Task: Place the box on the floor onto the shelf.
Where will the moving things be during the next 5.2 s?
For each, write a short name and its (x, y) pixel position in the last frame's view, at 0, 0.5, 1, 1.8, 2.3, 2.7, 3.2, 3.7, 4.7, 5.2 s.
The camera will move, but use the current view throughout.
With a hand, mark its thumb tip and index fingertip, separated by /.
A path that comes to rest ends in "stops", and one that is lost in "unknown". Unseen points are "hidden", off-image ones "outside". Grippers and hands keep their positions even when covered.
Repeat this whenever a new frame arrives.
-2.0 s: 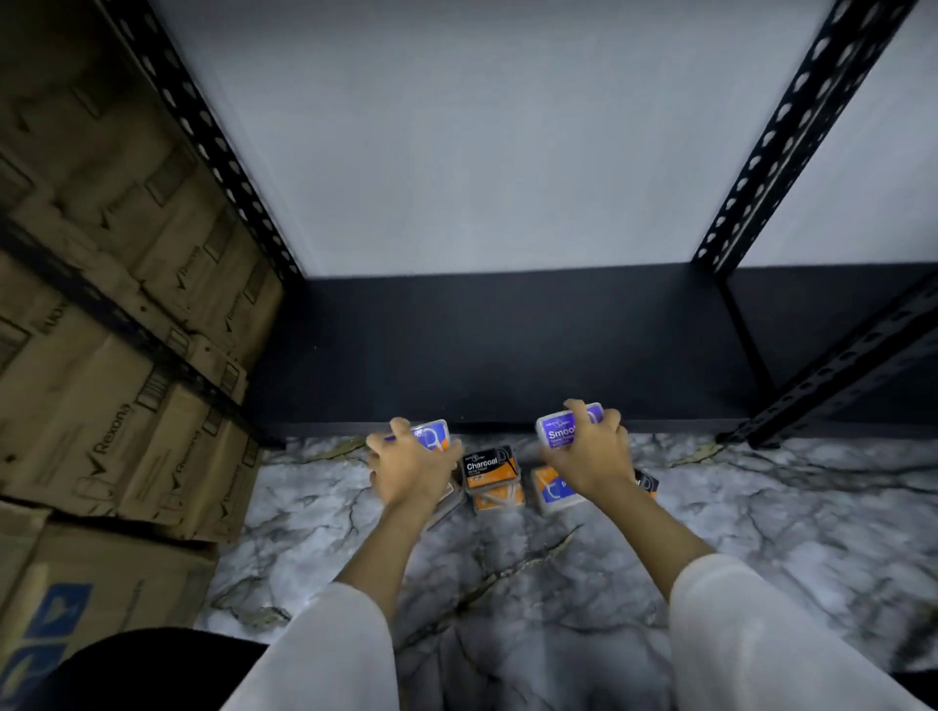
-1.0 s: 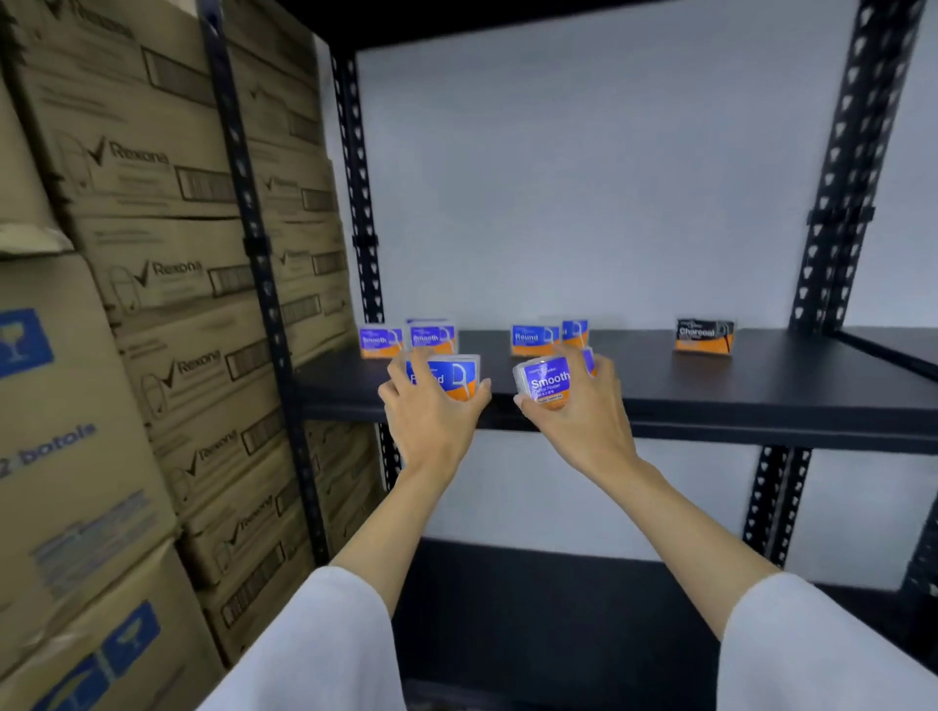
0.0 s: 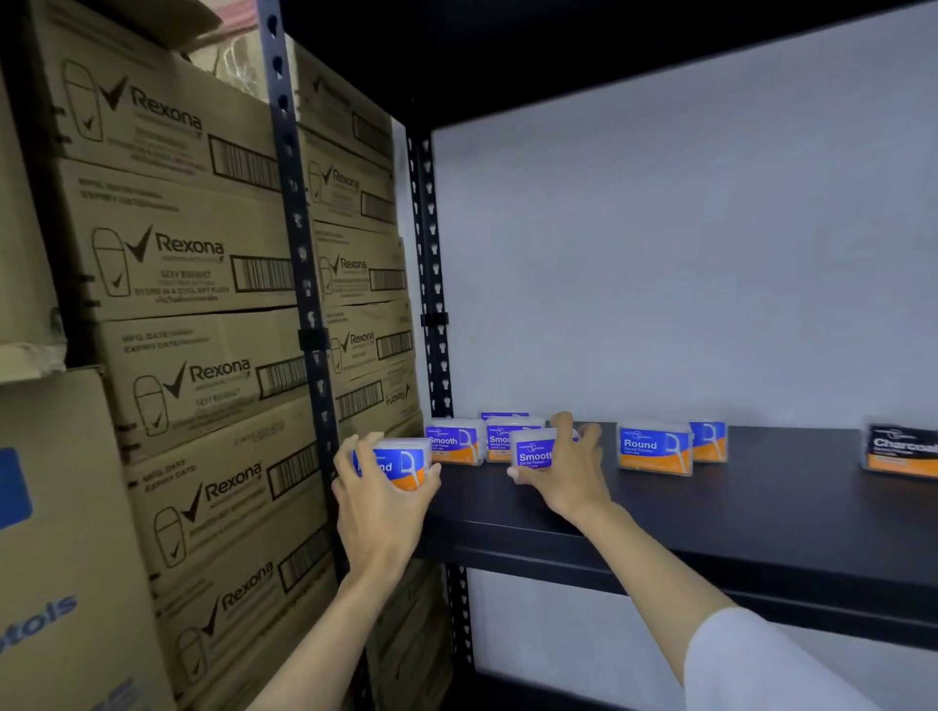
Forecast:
blue Round floss box: (396, 463) (616, 455) (742, 442) (737, 457) stops
left hand: (438, 467)/(379, 434) (669, 462)/(597, 422) (799, 450)/(712, 412) (579, 456)/(559, 427) (637, 462)/(615, 441) (767, 594)/(756, 588) outside outside outside outside
right hand: (513, 470)/(550, 425) (785, 493)/(779, 493) (892, 505)/(890, 514) (890, 506)/(890, 513) (921, 528)/(905, 539) outside outside outside outside outside

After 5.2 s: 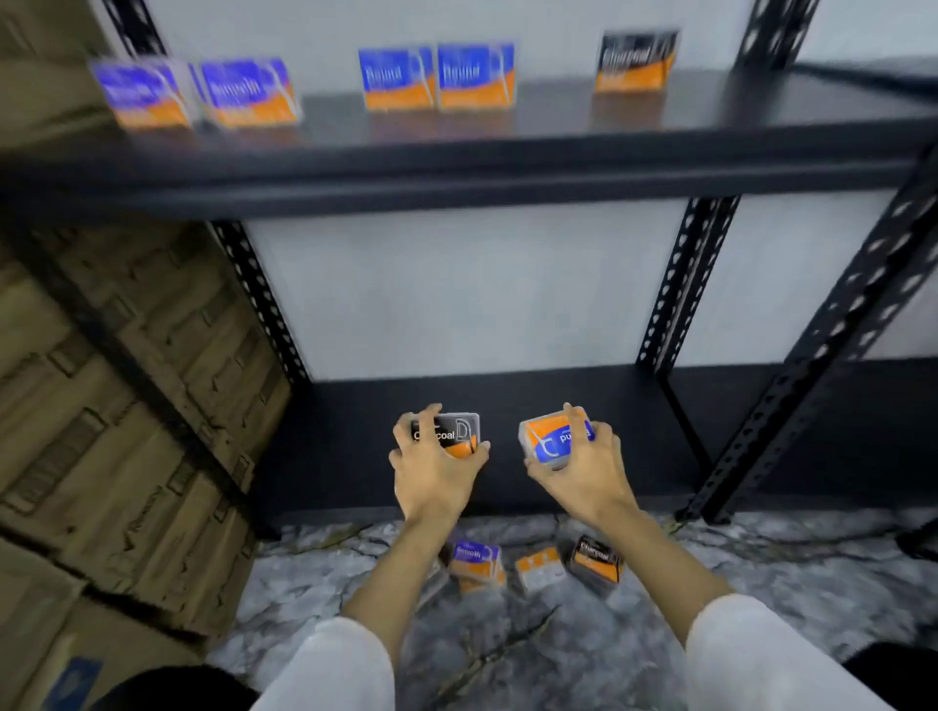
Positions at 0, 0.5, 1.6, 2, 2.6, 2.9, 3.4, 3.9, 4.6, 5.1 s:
black Charcoal floss box: (447, 434) (568, 160) (649, 61) stops
blue Round floss box: (555, 437) (783, 142) (810, 3) (562, 25) (489, 71) (540, 61) (512, 67) (503, 73) (489, 47) (457, 68)
left hand: (489, 436)/(439, 397) (655, 173)/(570, 78) (627, 28)/(591, 16) (381, 106)/(368, 114) (383, 111)/(371, 118) (382, 110)/(370, 121) (381, 109)/(371, 122) (381, 108)/(370, 121) (380, 110)/(369, 121) (322, 117)/(325, 122)
right hand: (531, 451)/(574, 394) (714, 170)/(799, 100) (740, 37)/outside (506, 50)/(564, 5) (476, 98)/(489, 62) (561, 111)/(517, 74) (485, 118)/(503, 68) (503, 119)/(490, 71) (495, 111)/(492, 30) (451, 101)/(438, 43)

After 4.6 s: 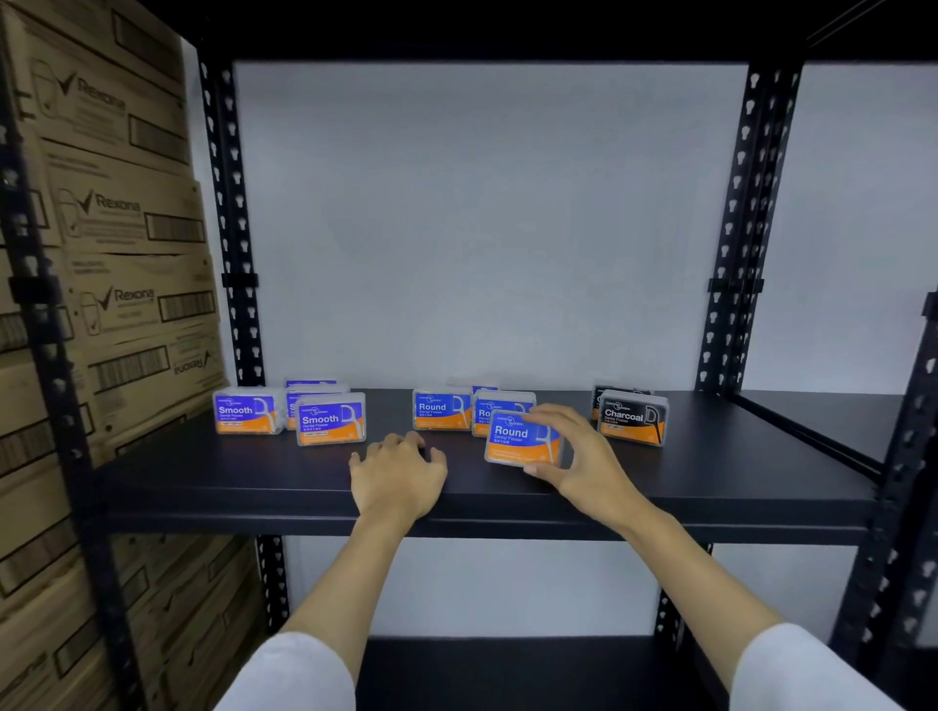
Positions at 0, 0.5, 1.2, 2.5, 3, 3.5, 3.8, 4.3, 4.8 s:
blue Round floss box: (523, 438) (500, 444) (436, 422) hidden hidden hidden hidden (440, 422) (440, 422)
purple Smooth floss box: hidden hidden hidden outside outside outside outside outside (480, 563)
black Charcoal floss box: hidden hidden hidden outside outside outside outside outside (671, 547)
left hand: (431, 447)/(418, 445) (385, 455)/(385, 451) (386, 453)/(383, 445) outside outside outside outside outside/(476, 668) (540, 551)/(467, 483)
right hand: (524, 468)/(522, 414) (489, 454)/(481, 411) (431, 430)/(432, 387) outside outside outside outside outside/(622, 667) (615, 561)/(653, 468)

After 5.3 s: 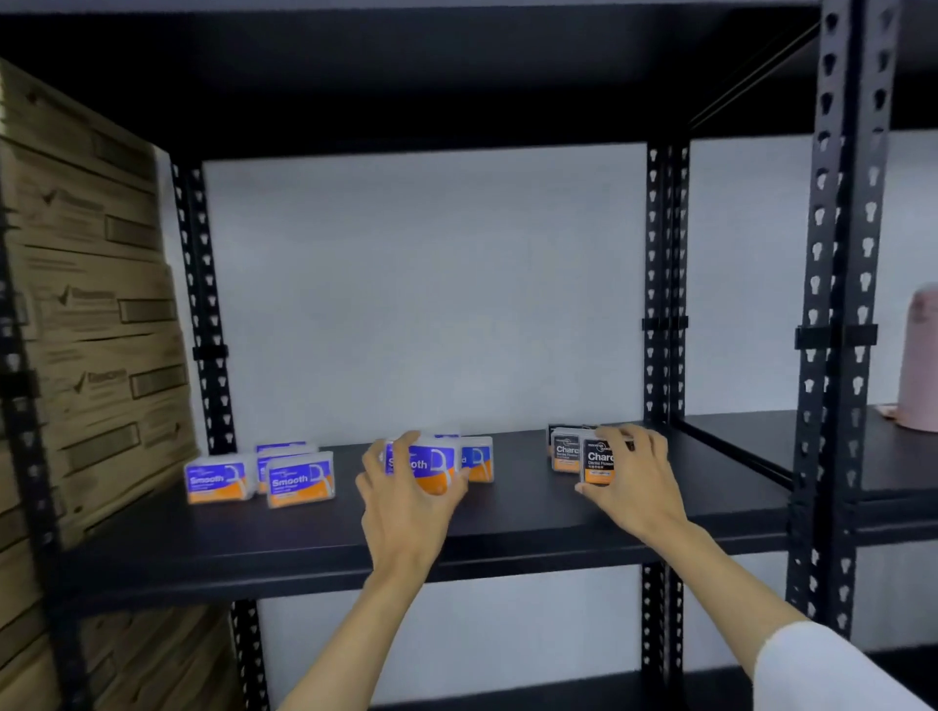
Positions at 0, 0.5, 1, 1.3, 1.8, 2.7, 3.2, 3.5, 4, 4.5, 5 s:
purple Smooth floss box: (421, 465) (427, 464) (354, 479) (279, 487) (211, 486) (210, 494) stops
left hand: (463, 466)/(413, 430) (464, 469)/(416, 435) (399, 480)/(347, 448) (320, 486)/(259, 464) (260, 492)/(201, 474) (311, 514)/(310, 514) (358, 573)/(365, 568) outside/(470, 701) outside outside outside
right hand: (577, 482)/(601, 425) (589, 484)/(601, 442) (452, 501)/(453, 479) (422, 508)/(422, 501) (422, 507)/(425, 499) (425, 510)/(426, 504) (490, 581)/(475, 559) outside/(548, 704) outside outside outside

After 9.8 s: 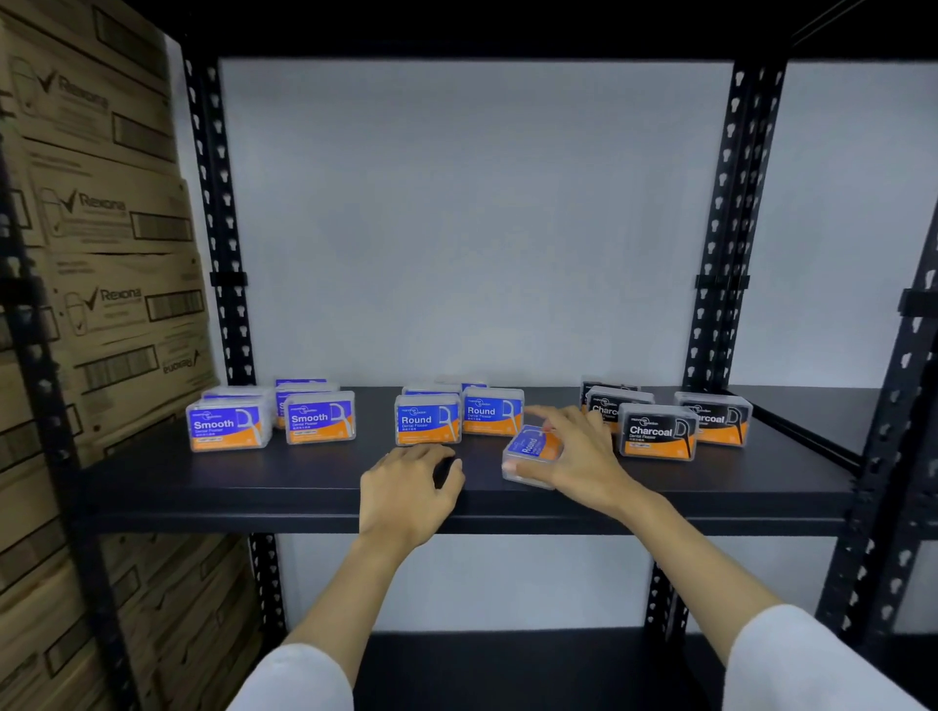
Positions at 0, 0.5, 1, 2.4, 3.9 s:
blue Round floss box: (533, 454) (538, 447) (533, 434) (509, 431) (509, 431)
left hand: (456, 455)/(450, 444) (456, 456)/(450, 447) (456, 456)/(450, 446) (439, 470)/(445, 462) outside
right hand: (507, 461)/(523, 406) (509, 456)/(532, 415) (491, 446)/(530, 403) (538, 465)/(537, 434) outside

